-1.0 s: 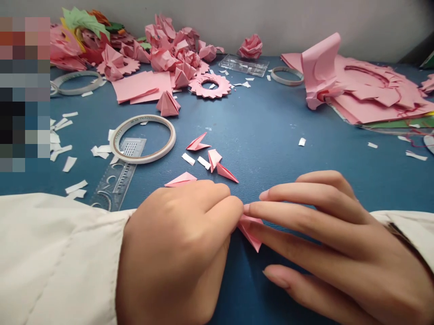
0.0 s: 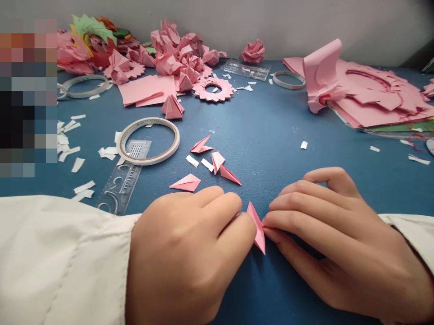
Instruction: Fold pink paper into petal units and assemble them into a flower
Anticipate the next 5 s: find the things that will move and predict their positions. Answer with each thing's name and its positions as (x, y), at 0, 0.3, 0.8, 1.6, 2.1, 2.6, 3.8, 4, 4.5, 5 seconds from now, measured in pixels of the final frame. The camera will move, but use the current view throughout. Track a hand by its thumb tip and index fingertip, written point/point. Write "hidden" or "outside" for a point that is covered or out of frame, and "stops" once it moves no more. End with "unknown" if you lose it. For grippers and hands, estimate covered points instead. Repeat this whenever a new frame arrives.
left hand: (215, 218)/(228, 248) (224, 216)/(231, 248) (235, 213)/(238, 243) (239, 211)/(235, 240) (233, 211)/(237, 240) (232, 206)/(240, 238) (234, 234)/(243, 264) (234, 241)/(260, 243) (219, 232)/(235, 263) (252, 233)/(237, 259)
right hand: (271, 216)/(264, 237) (266, 215)/(263, 238) (264, 218)/(257, 238) (263, 222)/(262, 242) (264, 223)/(255, 234) (266, 220)/(255, 235) (258, 218)/(260, 241) (256, 217)/(260, 240) (260, 218)/(259, 237) (258, 254)/(268, 243)

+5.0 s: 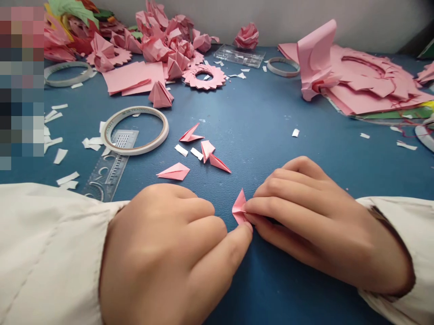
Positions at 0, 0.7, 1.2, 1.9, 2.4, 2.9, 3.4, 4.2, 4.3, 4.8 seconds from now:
left hand: (232, 216)/(224, 245) (222, 215)/(212, 248) (215, 217)/(214, 250) (222, 229)/(224, 256) (208, 223)/(211, 264) (240, 209)/(237, 211) (206, 202)/(223, 228) (212, 200)/(219, 224) (220, 201)/(216, 224) (233, 225)/(237, 227)
right hand: (245, 239)/(255, 230) (270, 230)/(263, 260) (260, 239)/(290, 283) (265, 265)/(285, 269) (259, 286)/(270, 251) (257, 225)/(264, 264) (253, 256)/(263, 254) (255, 232)/(269, 265) (259, 228)/(269, 263) (260, 229)/(278, 267)

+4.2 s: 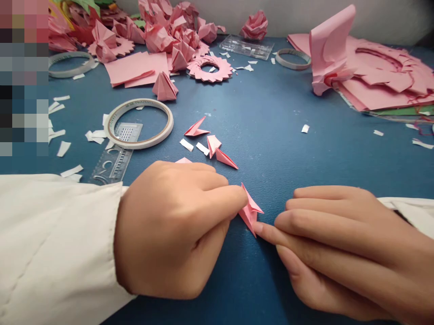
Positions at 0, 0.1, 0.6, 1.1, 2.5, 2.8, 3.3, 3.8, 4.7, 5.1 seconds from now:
small pink folded paper petal: (250, 209) (250, 209) (249, 207) (245, 200) stops
left hand: (219, 194)/(225, 220) (228, 196)/(222, 220) (242, 221)/(243, 223) (236, 219)/(237, 217) (235, 217)/(224, 251) (214, 222)/(240, 224) (224, 211)/(233, 225) (224, 206)/(223, 228) (213, 211)/(247, 212) (206, 219)/(250, 206)
right hand: (264, 228)/(276, 262) (269, 225)/(276, 259) (268, 225)/(285, 264) (267, 215)/(287, 252) (260, 234)/(288, 266) (275, 225)/(290, 268) (271, 238)/(295, 276) (264, 232)/(269, 264) (272, 231)/(292, 277) (254, 250)/(271, 258)

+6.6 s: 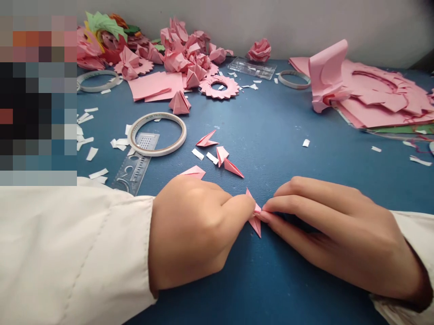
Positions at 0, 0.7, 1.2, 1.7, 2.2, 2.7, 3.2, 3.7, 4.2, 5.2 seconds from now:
left hand: (233, 202)/(234, 216) (244, 200)/(232, 219) (238, 204)/(236, 221) (239, 201)/(233, 220) (235, 205)/(236, 220) (242, 201)/(237, 220) (219, 232)/(256, 221) (227, 243)/(223, 282) (234, 241)/(246, 245) (246, 221)/(234, 238)
right hand: (260, 203)/(264, 218) (269, 273)/(259, 238) (279, 248)/(241, 227) (282, 248)/(265, 249) (264, 205)/(258, 221) (270, 209)/(260, 218) (263, 211)/(259, 224) (262, 207)/(255, 218) (264, 209)/(257, 225) (274, 201)/(242, 203)

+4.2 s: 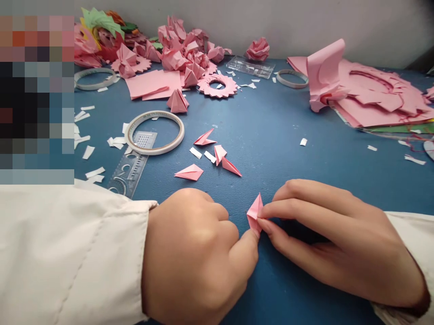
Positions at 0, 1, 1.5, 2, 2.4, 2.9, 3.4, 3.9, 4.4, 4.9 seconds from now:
left hand: (232, 238)/(244, 243) (243, 218)/(232, 236) (250, 225)/(235, 234) (241, 216)/(234, 230) (229, 203)/(224, 231) (258, 215)/(248, 215) (232, 203)/(229, 230) (238, 210)/(226, 243) (224, 225)/(241, 243) (237, 228)/(243, 242)
right hand: (261, 207)/(254, 223) (271, 200)/(240, 201) (268, 201)/(253, 219) (270, 204)/(261, 226) (265, 202)/(258, 220) (264, 203)/(255, 220) (266, 206)/(253, 219) (262, 213)/(249, 227) (261, 213)/(250, 232) (258, 212)/(249, 229)

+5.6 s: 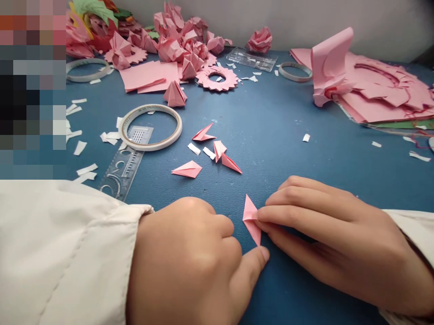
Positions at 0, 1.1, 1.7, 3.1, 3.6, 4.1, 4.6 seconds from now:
left hand: (284, 266)/(262, 227) (222, 222)/(224, 251) (223, 204)/(239, 226) (230, 225)/(240, 233) (226, 226)/(230, 245) (227, 227)/(231, 245) (225, 224)/(234, 243)
right hand: (255, 209)/(249, 226) (267, 236)/(271, 271) (269, 234)/(288, 277) (267, 297)/(270, 262) (263, 230)/(273, 269) (266, 244)/(280, 287) (276, 235)/(281, 272)

